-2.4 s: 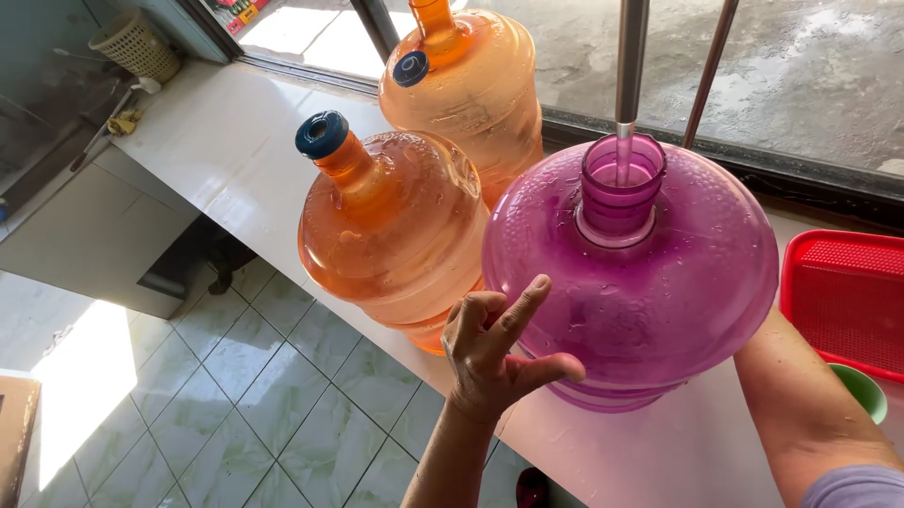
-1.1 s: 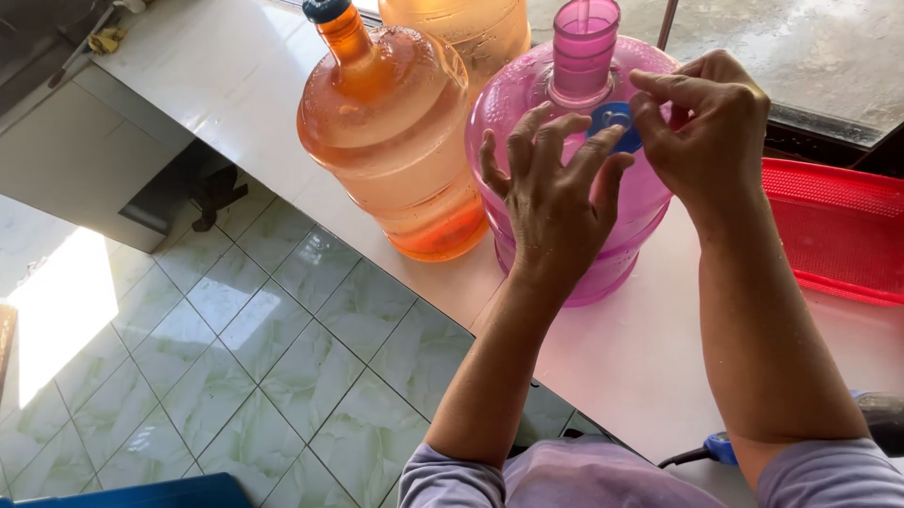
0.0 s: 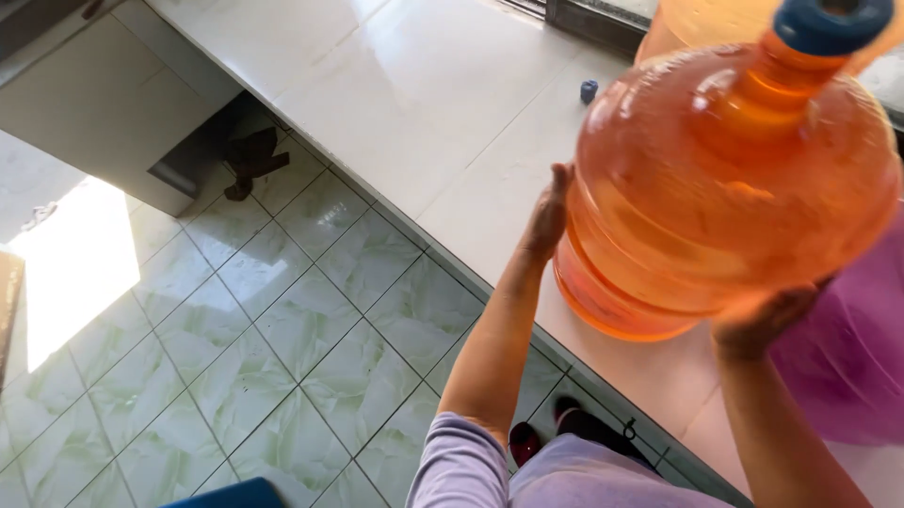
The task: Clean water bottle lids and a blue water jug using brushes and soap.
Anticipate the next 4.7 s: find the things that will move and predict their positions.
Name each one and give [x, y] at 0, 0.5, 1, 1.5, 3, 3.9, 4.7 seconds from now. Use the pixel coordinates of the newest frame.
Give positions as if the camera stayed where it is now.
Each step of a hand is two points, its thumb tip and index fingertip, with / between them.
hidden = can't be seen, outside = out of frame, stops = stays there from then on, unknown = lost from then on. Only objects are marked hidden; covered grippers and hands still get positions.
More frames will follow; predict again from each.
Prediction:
orange water jug with blue cap: [713, 190] [728, 307] [693, 212] [671, 180] hidden hidden hidden
wide dark blue jug lid: hidden hidden hidden hidden [39, 83] outside outside
left hand: [547, 161]/[577, 150] [577, 229]/[603, 224] [564, 161]/[579, 152] [560, 152]/[574, 147] [106, 189]/[105, 177] outside outside
right hand: [647, 221]/[696, 178] [689, 293]/[746, 267] [692, 274]/[763, 253] [637, 285]/[723, 259] [144, 185]/[120, 144] outside outside

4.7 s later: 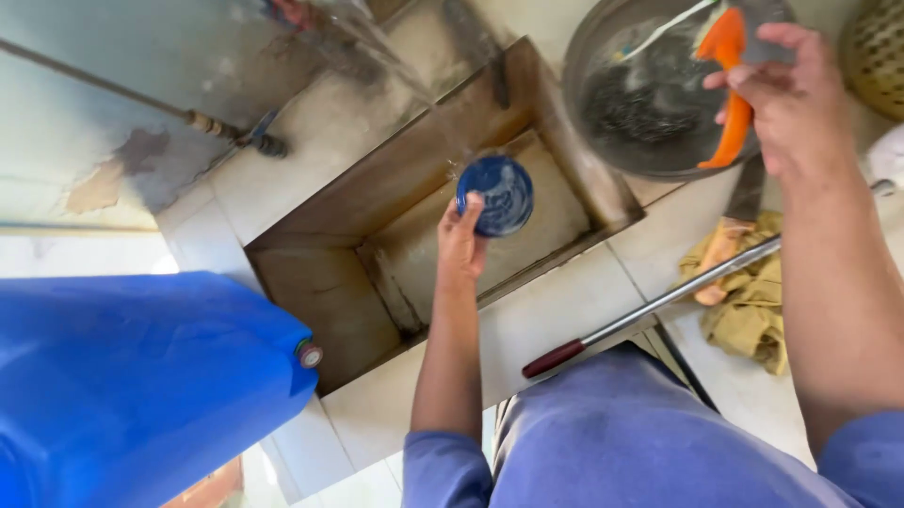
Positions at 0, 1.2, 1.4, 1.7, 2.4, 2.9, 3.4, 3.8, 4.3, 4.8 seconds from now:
wide dark blue jug lid: [554, 162] [442, 247] [443, 243] [447, 210] [510, 293] [527, 274] [522, 206] [481, 223] [453, 269] [452, 267]
orange scrub brush: [732, 87] [410, 240] [414, 278] [398, 268] [480, 175] [509, 182] [505, 191] [449, 252] [444, 251] [421, 271]
left hand: [481, 201]/[481, 202] [397, 257]/[431, 235] [402, 253]/[437, 234] [473, 259]/[459, 240] [500, 262]/[490, 254] [535, 285]/[514, 257] [535, 230]/[527, 211] [486, 249]/[474, 251] [448, 265]/[433, 268] [415, 258]/[431, 244]
right hand: [712, 90]/[725, 58] [443, 260]/[442, 251] [443, 266]/[442, 258] [437, 261]/[437, 249] [505, 183]/[503, 175] [541, 183]/[541, 179] [521, 207]/[524, 196] [483, 228]/[488, 216] [467, 237]/[468, 223] [463, 259]/[461, 246]

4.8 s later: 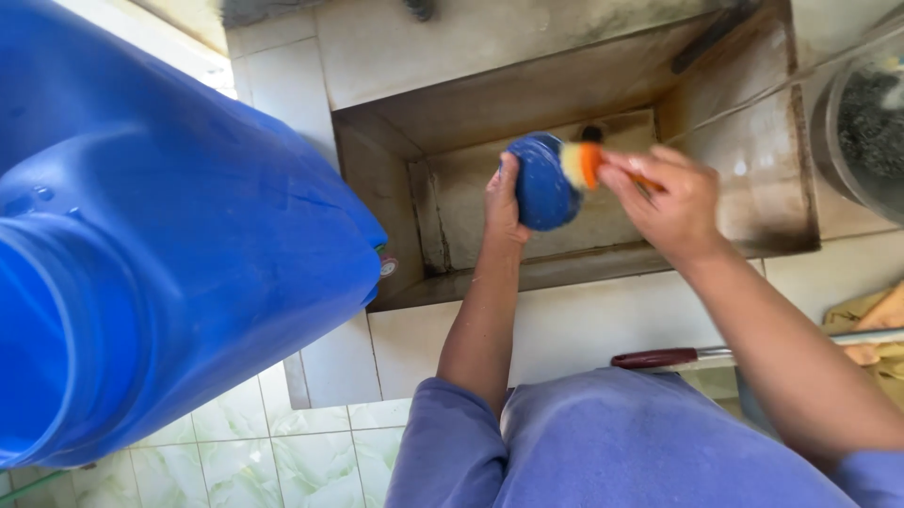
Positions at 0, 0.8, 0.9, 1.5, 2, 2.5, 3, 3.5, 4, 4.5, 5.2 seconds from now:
wide dark blue jug lid: [544, 182] [562, 136] [564, 129] [624, 193] [557, 186] [574, 202] [575, 199] [593, 181] [575, 170] [557, 172] [563, 201]
orange scrub brush: [593, 165] [596, 189] [612, 171] outside [657, 200] [587, 208] [604, 207] [602, 174] [621, 142] [593, 148] [599, 168]
left hand: [504, 155]/[519, 149] [517, 137]/[552, 128] [525, 137]/[560, 127] [581, 151]/[610, 161] [506, 160]/[530, 164] [565, 155]/[564, 178] [564, 152]/[562, 178] [544, 157]/[579, 158] [584, 192]/[584, 168] [574, 186]/[570, 174] [578, 209]/[549, 207]
right hand: [612, 176]/[617, 160] [608, 189]/[616, 169] [628, 185]/[638, 167] outside [648, 213]/[643, 200] [628, 197]/[625, 194] [627, 201]/[631, 201] [609, 182]/[607, 170] [618, 172]/[615, 161] [601, 171]/[599, 163] [620, 161]/[620, 148]

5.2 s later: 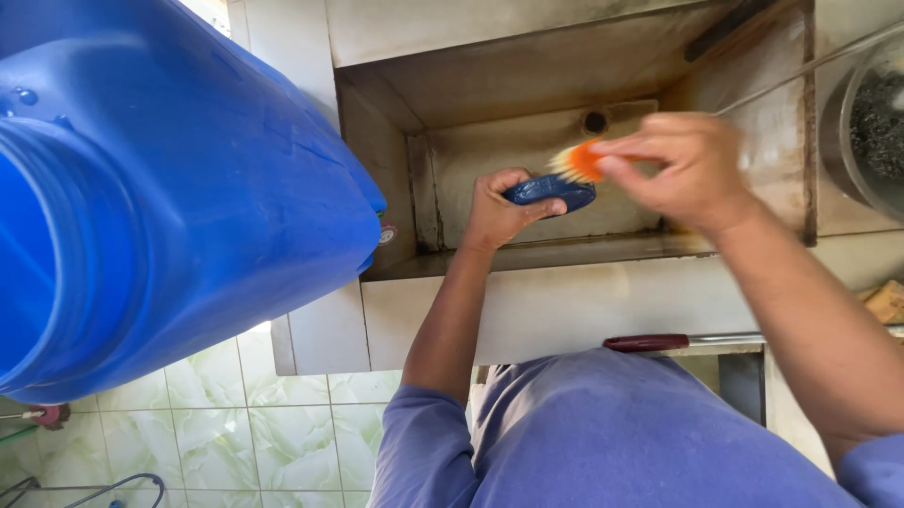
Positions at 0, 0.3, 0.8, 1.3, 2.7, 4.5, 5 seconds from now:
wide dark blue jug lid: [551, 193] [542, 178] [637, 160] [662, 142] [545, 185] [619, 194] [651, 199]
orange scrub brush: [588, 161] [609, 136] [693, 120] [721, 126] [579, 159] hidden [881, 193]
left hand: [566, 202]/[536, 198] [555, 188]/[530, 187] [644, 141]/[624, 148] [647, 155]/[644, 153] [508, 151]/[507, 162] [576, 134]/[583, 141] [626, 139]/[645, 159]
right hand: [609, 154]/[610, 141] [610, 142]/[609, 122] [692, 147]/[700, 130] [711, 147]/[719, 135] [599, 169]/[591, 151] unknown

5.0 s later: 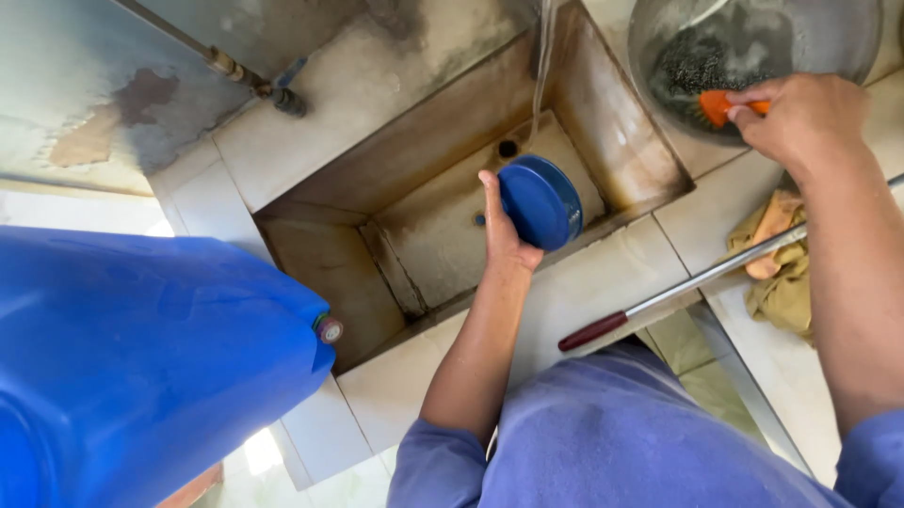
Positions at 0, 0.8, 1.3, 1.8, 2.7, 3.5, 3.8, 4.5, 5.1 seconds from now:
wide dark blue jug lid: [538, 203] [446, 201] [465, 207] [448, 203] [473, 212] [460, 193] [455, 178] [467, 187] [458, 199]
orange scrub brush: [723, 107] [497, 222] [432, 204] [454, 238] [440, 187] [498, 208] [459, 235] [491, 209] [475, 223]
left hand: [483, 173]/[523, 173] [389, 217]/[427, 199] [402, 220]/[437, 199] [396, 213]/[432, 191] [408, 202]/[446, 185] [393, 197]/[433, 177] [399, 188]/[438, 172] [420, 215]/[439, 194] [414, 223]/[436, 196]
right hand: [737, 109]/[745, 103] [512, 220]/[507, 200] [460, 206]/[456, 195] [465, 231]/[460, 226] [467, 194]/[458, 187] [510, 220]/[503, 214] [485, 239]/[475, 228] [515, 210]/[505, 205] [495, 233]/[485, 226]

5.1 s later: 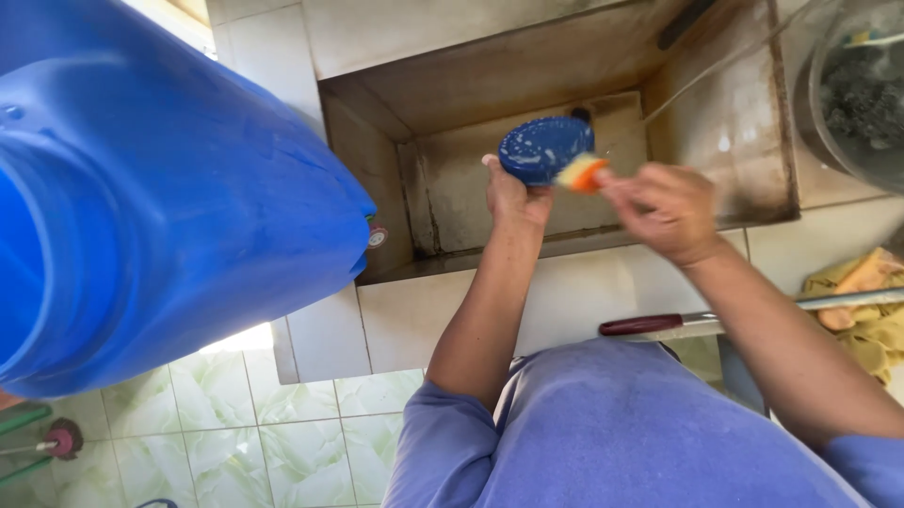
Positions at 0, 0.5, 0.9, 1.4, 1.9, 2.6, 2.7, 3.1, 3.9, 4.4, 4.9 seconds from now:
wide dark blue jug lid: [545, 150] [554, 176] [591, 186] [726, 193] [724, 195] [594, 185] [596, 187] [583, 179] [599, 176] [615, 163] [755, 143]
orange scrub brush: [588, 175] [579, 145] [636, 129] [806, 154] [893, 123] [634, 178] [591, 153] [590, 208] [573, 221] [602, 202] [869, 89]
left hand: [489, 156]/[523, 138] [513, 162]/[531, 186] [548, 183]/[557, 200] [662, 146]/[693, 148] [684, 153]/[738, 139] [541, 137]/[604, 121] [544, 142]/[606, 133] [539, 136]/[598, 133] [593, 170]/[623, 135] [616, 161]/[641, 123] [778, 133]/[781, 96]
right hand: [603, 194]/[599, 181] [603, 148]/[601, 122] [647, 151]/[641, 143] [791, 191]/[838, 141] [894, 147]/[896, 140] [625, 197]/[621, 191] [626, 181]/[620, 181] [611, 199]/[602, 191] [606, 221]/[597, 211] [631, 202]/[619, 190] outside

